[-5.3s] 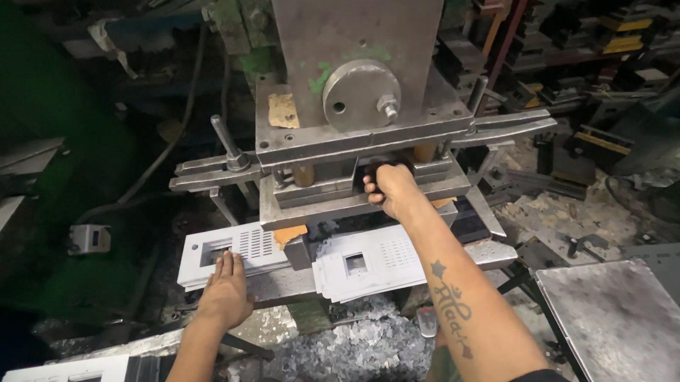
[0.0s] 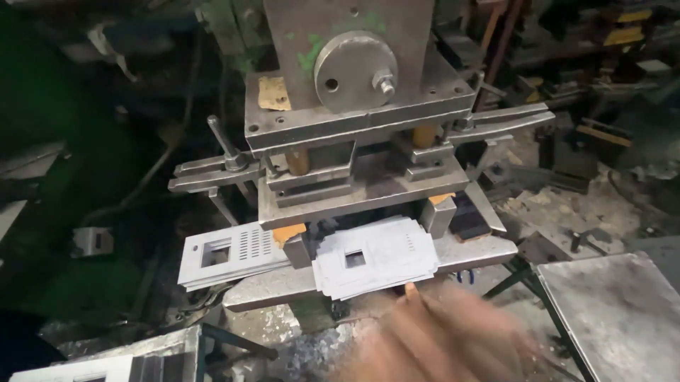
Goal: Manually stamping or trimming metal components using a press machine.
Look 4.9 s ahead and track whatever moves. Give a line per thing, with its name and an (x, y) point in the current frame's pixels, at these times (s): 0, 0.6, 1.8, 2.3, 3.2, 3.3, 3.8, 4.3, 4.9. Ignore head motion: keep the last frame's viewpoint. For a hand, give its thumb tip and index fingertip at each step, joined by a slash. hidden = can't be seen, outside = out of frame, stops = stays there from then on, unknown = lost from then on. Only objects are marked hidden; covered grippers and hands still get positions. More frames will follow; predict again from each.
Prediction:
white slotted metal plate: (234, 253) (223, 250) (356, 216) (361, 160) (363, 153) (363, 152) (360, 160) (367, 224) (365, 255)
white slotted metal plate: hidden hidden (227, 249) (227, 249) (227, 249) (227, 249) (227, 249) (227, 249) (216, 294)
left hand: (423, 278)/(377, 262) (215, 278)/(215, 257) (249, 264)/(223, 237) (253, 291)/(229, 250) (254, 294)/(227, 252) (253, 295)/(228, 251) (252, 294)/(227, 252) (221, 278)/(227, 255) (222, 322)/(214, 304)
right hand: (408, 285)/(399, 302) (412, 297)/(403, 315) (387, 233)/(379, 229) (356, 181)/(349, 187) (367, 172)/(360, 167) (366, 172)/(359, 167) (366, 170)/(359, 164) (394, 246)/(390, 251) (369, 323)/(361, 332)

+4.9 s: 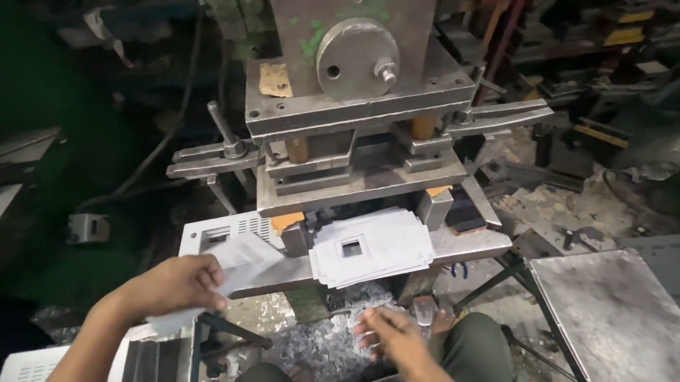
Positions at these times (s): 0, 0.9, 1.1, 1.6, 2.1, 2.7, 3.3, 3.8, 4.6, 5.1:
white slotted metal plate: (221, 278) (369, 171) (368, 152) (368, 143) (369, 144) (367, 150) (376, 241) (365, 246) stops
white slotted metal plate: (232, 231) (232, 231) (232, 231) (232, 231) (232, 231) (232, 231) (234, 234) (237, 308) (361, 171) (364, 139)
left hand: (226, 306)/(218, 289) (249, 286)/(223, 247) (248, 289)/(223, 246) (249, 287)/(222, 244) (253, 288)/(222, 245) (248, 285)/(223, 246) (221, 261)/(225, 243) (239, 354)/(235, 334) (260, 279)/(236, 243) (257, 280)/(237, 244)
right hand: (371, 313)/(362, 323) (401, 171)/(394, 173) (372, 186)/(365, 190) (374, 162)/(364, 161) (372, 166)/(363, 159) (374, 163)/(363, 157) (402, 262)/(397, 268) (354, 334)/(349, 338) (382, 176)/(378, 183) (363, 157)/(357, 166)

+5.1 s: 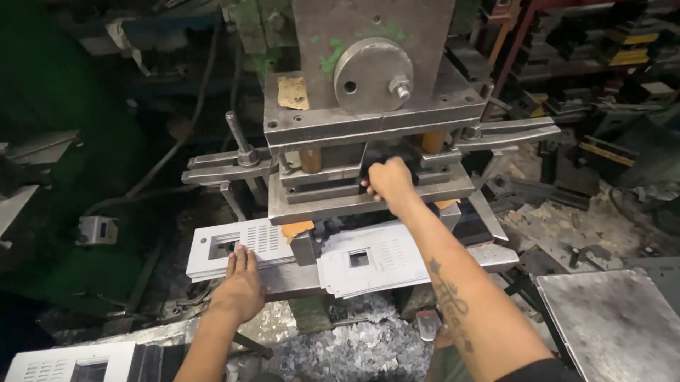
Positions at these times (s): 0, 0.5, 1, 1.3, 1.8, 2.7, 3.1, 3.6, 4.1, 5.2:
white slotted metal plate: (377, 154) (378, 158) (381, 155) (378, 163) (378, 197) (378, 258) stops
white slotted metal plate: (241, 245) (241, 245) (241, 245) (241, 245) (240, 244) (232, 323) (343, 298) (383, 163) stops
left hand: (266, 289)/(247, 252) (263, 289)/(246, 252) (265, 289)/(248, 251) (264, 290)/(248, 250) (253, 284)/(244, 248) (227, 357)/(221, 335) (311, 314)/(308, 283) (252, 291)/(233, 254) stops
right hand: (375, 171)/(368, 179) (383, 174)/(377, 171) (384, 170)/(380, 169) (388, 172)/(380, 167) (403, 210)/(398, 213) (361, 354)/(355, 355) (362, 310)/(355, 306) (399, 187)/(389, 193) (375, 175)/(367, 180) (379, 179)/(375, 175)

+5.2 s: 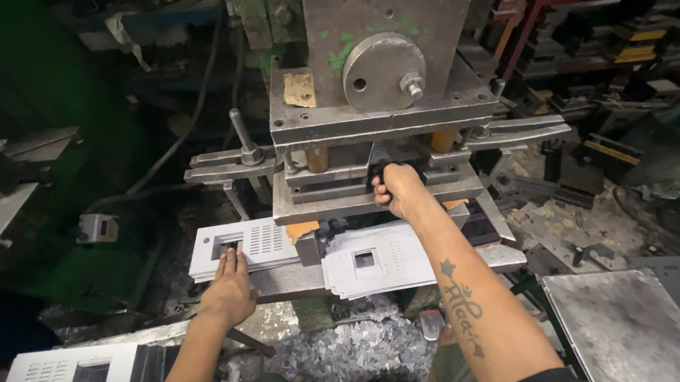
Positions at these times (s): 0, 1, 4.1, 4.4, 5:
white slotted metal plate: (385, 156) (394, 252) (377, 258) stops
white slotted metal plate: (245, 245) (248, 242) (388, 155) (381, 160) (383, 154)
left hand: (254, 293)/(236, 253) (230, 264)/(237, 257) unknown
right hand: (384, 177)/(379, 173) (419, 278)/(412, 286) (386, 174)/(381, 170) stops

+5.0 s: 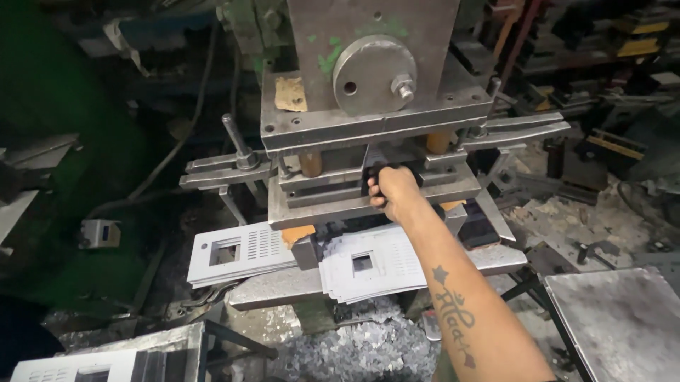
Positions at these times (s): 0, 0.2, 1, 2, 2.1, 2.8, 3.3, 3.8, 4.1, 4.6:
white slotted metal plate: (379, 157) (381, 157) (369, 182) (379, 264) stops
white slotted metal plate: (242, 251) (242, 251) (242, 251) (238, 253) (240, 252) (273, 324) (379, 188) (379, 158) stops
right hand: (379, 176)/(374, 174) (382, 177)/(376, 174) (388, 190)/(384, 197) (434, 319)/(424, 335) (433, 321)/(424, 337) (334, 357)/(323, 347) (402, 192)/(397, 194) (377, 175)/(368, 178) (390, 177)/(383, 172) (384, 180)/(379, 176)

